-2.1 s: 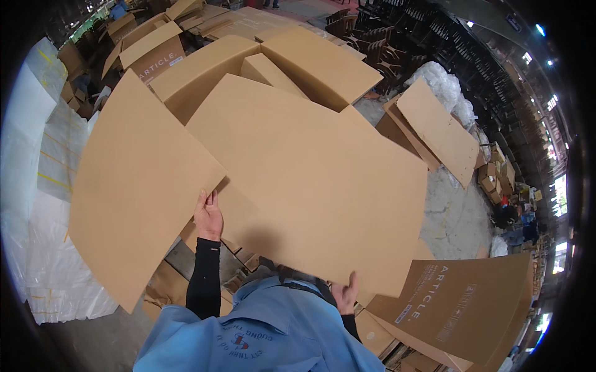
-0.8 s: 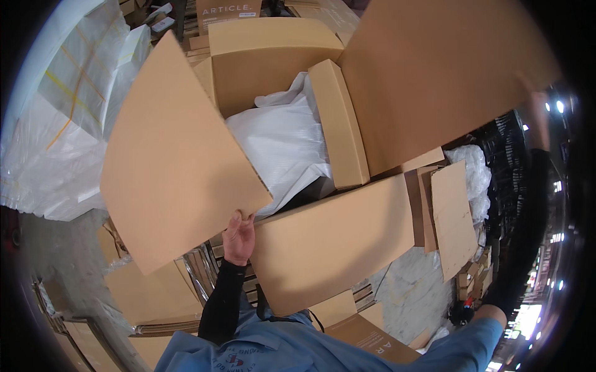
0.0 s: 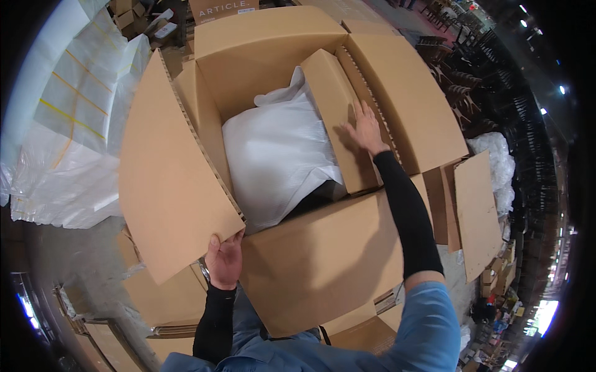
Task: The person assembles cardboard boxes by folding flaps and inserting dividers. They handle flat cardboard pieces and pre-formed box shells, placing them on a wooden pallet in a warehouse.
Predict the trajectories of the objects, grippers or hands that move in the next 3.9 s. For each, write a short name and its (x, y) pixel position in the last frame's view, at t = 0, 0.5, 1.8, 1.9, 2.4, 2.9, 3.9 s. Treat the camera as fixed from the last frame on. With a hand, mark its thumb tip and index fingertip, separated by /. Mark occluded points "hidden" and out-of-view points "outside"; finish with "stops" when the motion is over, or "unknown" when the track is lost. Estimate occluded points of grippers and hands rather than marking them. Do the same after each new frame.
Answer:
thick cardboard sheet: (172, 172) (164, 182) (426, 184) (434, 182) (315, 50) (286, 16) (227, 141)
narrow cardboard box: (343, 121) (335, 113) (279, 75) stops
left hand: (211, 237)/(215, 222) (215, 247)/(216, 229) (355, 248)/(367, 236) (357, 252)/(370, 241) (270, 202)/(279, 199) (224, 264)/(237, 264) (241, 172)/(240, 160)
right hand: (342, 127)/(353, 104) (329, 112)/(340, 96) (505, 295)/(505, 280) (520, 287)/(520, 270) (432, 38)/(426, 32) (250, 203)/(245, 192) (248, 202)/(248, 188)

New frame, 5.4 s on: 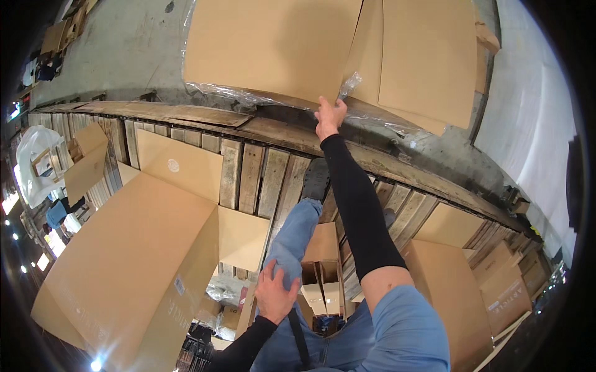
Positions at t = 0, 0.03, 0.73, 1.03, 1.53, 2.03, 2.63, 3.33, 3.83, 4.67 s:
thick cardboard sheet: (272, 42) (265, 47) (271, 33) (267, 36) outside hidden hidden outside outside outside
thick cardboard sheet: hidden hidden hidden hidden hidden hidden hidden (446, 360) (432, 363) (429, 321)
left hand: (296, 281)/(283, 273) (295, 281)/(282, 274) (295, 280)/(282, 272) (293, 280)/(281, 272) (281, 254)/(274, 246) (363, 257)/(373, 251) (415, 364)/(400, 360) (411, 370)/(424, 364) (446, 353)/(454, 344) (467, 315)/(469, 310)
right hand: (323, 95)/(333, 98) (320, 97)/(328, 99) (315, 90)/(322, 91) (302, 91)/(311, 96) (370, 95)/(373, 92) unknown

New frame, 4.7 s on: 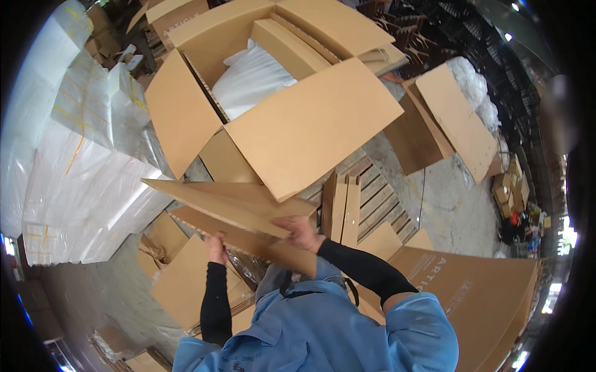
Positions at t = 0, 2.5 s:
thick cardboard sheet: (247, 242) (199, 249)
left hand: (219, 235)/(217, 231) (163, 268)/(159, 266)

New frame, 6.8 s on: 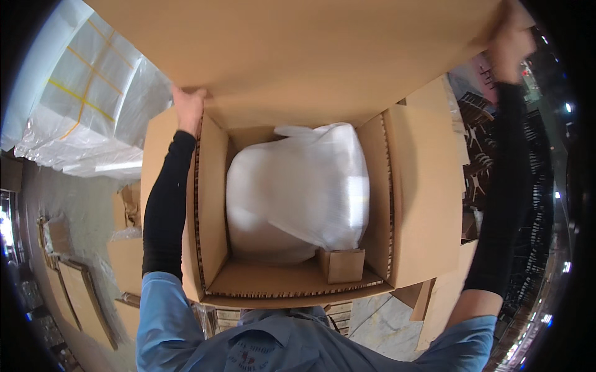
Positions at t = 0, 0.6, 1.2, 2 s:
thick cardboard sheet: (307, 46) (306, 110) (301, 120) (356, 131)
large open cardboard box: (298, 200) (298, 200) (298, 200) (314, 196)
left hand: (199, 88)/(177, 75) (285, 75)/(268, 59) (270, 108)/(263, 93) (375, 203)/(376, 178)

